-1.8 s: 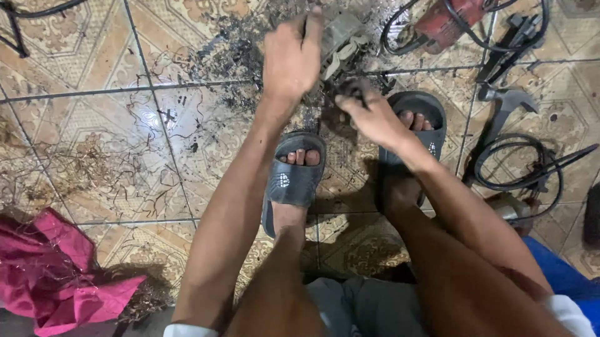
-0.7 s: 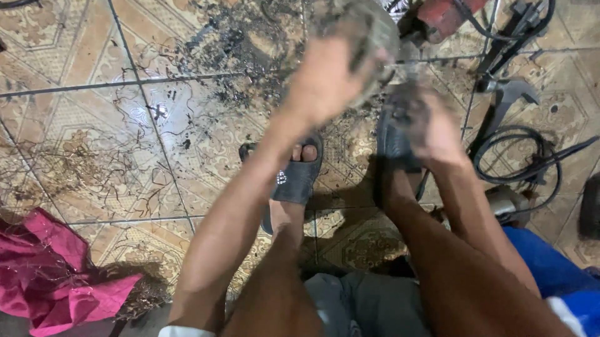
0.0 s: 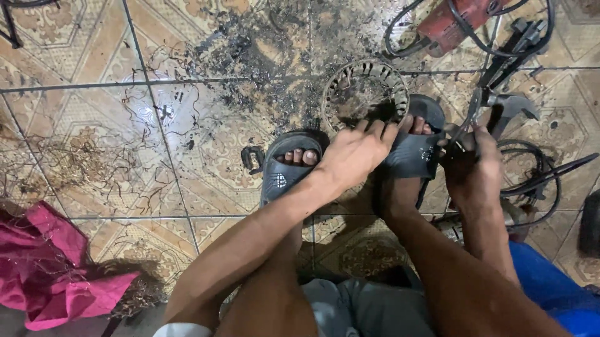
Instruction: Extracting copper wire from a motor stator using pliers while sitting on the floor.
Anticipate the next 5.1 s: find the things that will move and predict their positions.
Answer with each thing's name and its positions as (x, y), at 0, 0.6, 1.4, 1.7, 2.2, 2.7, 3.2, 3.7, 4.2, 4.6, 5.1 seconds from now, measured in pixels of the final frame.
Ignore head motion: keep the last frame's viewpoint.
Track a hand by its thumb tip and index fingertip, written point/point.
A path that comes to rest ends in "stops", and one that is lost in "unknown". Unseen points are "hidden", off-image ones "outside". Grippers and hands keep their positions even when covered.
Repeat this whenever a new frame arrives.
ring-shaped metal motor stator: (365, 97) (364, 96) (320, 55) (315, 56) (337, 66) (316, 53) (335, 93) (301, 87) (315, 67) (289, 47) (306, 45)
small dark-handled pliers: (467, 122) (462, 120) (335, 131) (335, 128) (336, 124) (340, 113) (344, 149) (329, 137) (339, 111) (318, 109) (324, 111)
left hand: (375, 139)/(384, 120) (368, 132)/(372, 119) (286, 46)/(286, 67) (281, 46)/(283, 70) (317, 71)/(313, 89) (282, 48)/(300, 53) (306, 70)/(301, 86) (268, 59)/(274, 97) (270, 36)/(276, 44) (257, 33)/(270, 54) (275, 25)/(290, 54)
right hand: (475, 126)/(463, 123) (472, 128)/(456, 131) (343, 126)/(332, 124) (341, 120)/(325, 122) (335, 109)/(329, 114) (335, 126)/(346, 116) (337, 153)/(337, 152) (323, 139)/(317, 129) (323, 121)/(323, 113) (322, 112)/(322, 107) (318, 123)/(331, 112)

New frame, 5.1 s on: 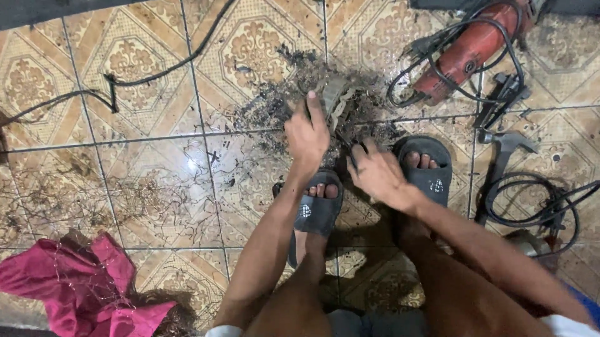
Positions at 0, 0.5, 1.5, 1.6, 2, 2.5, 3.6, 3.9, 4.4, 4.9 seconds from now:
small dark-handled pliers: (351, 155) (354, 150) (354, 150) (354, 148) (351, 146) (360, 134) (371, 142) (358, 144) (350, 150) (354, 141)
left hand: (314, 94)/(322, 112) (323, 96)/(332, 117) (309, 95)/(310, 107) (310, 95)/(308, 106) (307, 100)/(299, 97) (312, 92)/(320, 102) (315, 101)/(325, 113) (311, 99)/(324, 110) (312, 100)/(309, 97) (310, 104)/(324, 118)
right hand: (346, 165)/(356, 156) (347, 154)/(357, 145) (351, 169)/(362, 148) (352, 168)/(363, 152) (355, 161)/(365, 137) (368, 149)/(374, 150) (354, 141)/(358, 150) (347, 150)/(355, 143) (346, 158)/(357, 150) (346, 145)/(346, 158)

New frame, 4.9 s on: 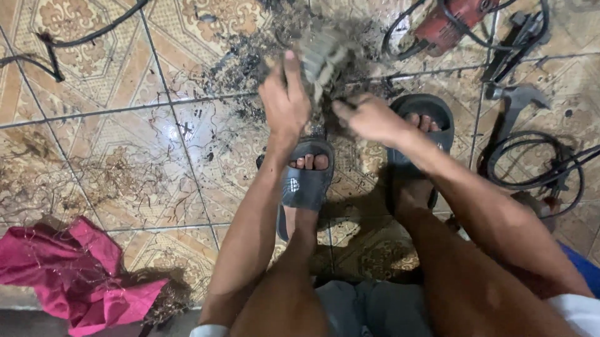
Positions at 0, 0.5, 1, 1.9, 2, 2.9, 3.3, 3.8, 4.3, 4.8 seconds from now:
ring-shaped metal motor stator: (324, 62) (323, 61) (325, 67) (325, 66) (324, 66) (332, 81) (341, 73) (346, 74) (342, 77) (352, 81)
small dark-handled pliers: (345, 103) (343, 108) (323, 110) (348, 122) (348, 121) (357, 135) (352, 124) (344, 119) (343, 122) (356, 121)
left hand: (289, 59)/(308, 76) (288, 59)/(302, 78) (286, 48)/(304, 84) (328, 46)/(299, 64) (324, 48)/(298, 66) (344, 73)/(330, 93) (340, 56)/(324, 71) (334, 57)/(328, 84) (324, 55)/(324, 85) (316, 70)/(318, 95)
right hand: (336, 107)/(336, 123) (335, 98)/(336, 98) (315, 119)/(329, 124) (338, 121)/(350, 123) (343, 117)/(348, 120) (338, 126)/(346, 131) (357, 144)/(355, 129) (337, 125)/(351, 119) (335, 125)/(348, 144) (356, 120)/(358, 132)

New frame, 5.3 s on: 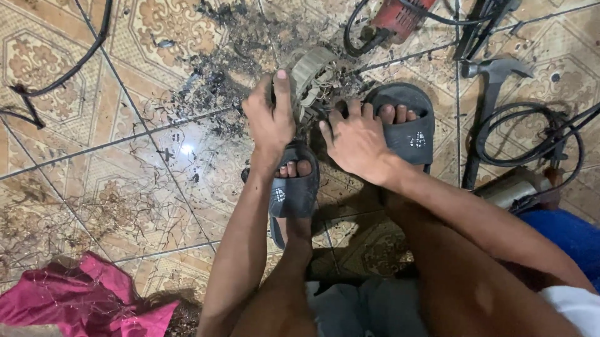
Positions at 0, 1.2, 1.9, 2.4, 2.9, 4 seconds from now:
small dark-handled pliers: (327, 122) (329, 117) hidden hidden (334, 107) hidden
left hand: (282, 74)/(290, 102) (280, 80)/(290, 98) (294, 83)/(302, 92) (275, 87)/(291, 102) (272, 85)/(285, 108) (271, 81)/(287, 98)
right hand: (320, 126)/(336, 123) (320, 118)/(341, 126) (342, 124)/(342, 121) (332, 128)/(341, 126) (325, 110)/(333, 115) (313, 123)/(332, 129)

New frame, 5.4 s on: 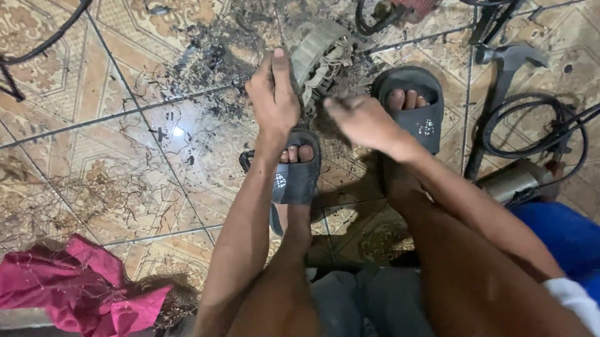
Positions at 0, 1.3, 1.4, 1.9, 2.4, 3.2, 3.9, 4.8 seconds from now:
ring-shaped metal motor stator: (321, 62) (325, 68) (329, 57) (300, 67) (323, 43) (325, 58) stops
small dark-handled pliers: (336, 100) (345, 96) (346, 111) (353, 103) (358, 96) (339, 105) stops
left hand: (279, 56)/(294, 75) (288, 48)/(297, 79) (286, 44)/(296, 77) (312, 66)/(276, 58) (336, 24)/(308, 32) (317, 49)/(300, 62) (321, 50)/(298, 59) (312, 59)/(303, 58)
right hand: (327, 103)/(343, 129) (320, 99)/(345, 121) (339, 101)/(340, 116) (331, 122)/(339, 133) (351, 88)/(348, 97) (335, 116)/(351, 111) (335, 115)/(349, 110) (339, 114)/(358, 114)

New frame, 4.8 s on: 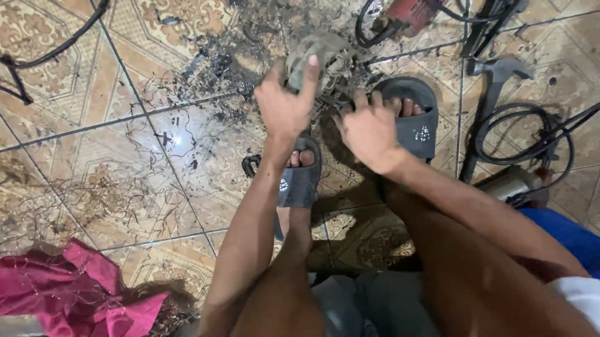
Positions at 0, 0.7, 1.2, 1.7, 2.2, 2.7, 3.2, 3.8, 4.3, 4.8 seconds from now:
ring-shaped metal motor stator: (323, 67) (332, 65) (310, 65) (310, 65) (300, 62) (278, 66) (280, 66) (283, 66) (295, 68) (276, 70)
small dark-handled pliers: (337, 110) (346, 114) (349, 111) (334, 114) (338, 124) (330, 111) (331, 111) (329, 108) (328, 130) (326, 101)
left hand: (312, 65)/(303, 66) (327, 66)/(314, 63) (292, 58)/(289, 73) (305, 69)/(295, 73) (283, 69)/(279, 80) (233, 66)/(235, 60) (242, 67)/(239, 64) (249, 66)/(243, 56) (282, 83)/(280, 87) (234, 68)/(251, 62)
right hand: (337, 119)/(355, 120) (339, 122)/(355, 123) (345, 108)/(342, 119) (333, 118)/(346, 132) (334, 128)/(342, 148) (329, 128)/(341, 129) (329, 116)/(332, 128) (336, 118)/(344, 116) (325, 115)/(320, 122) (325, 113)/(349, 105)

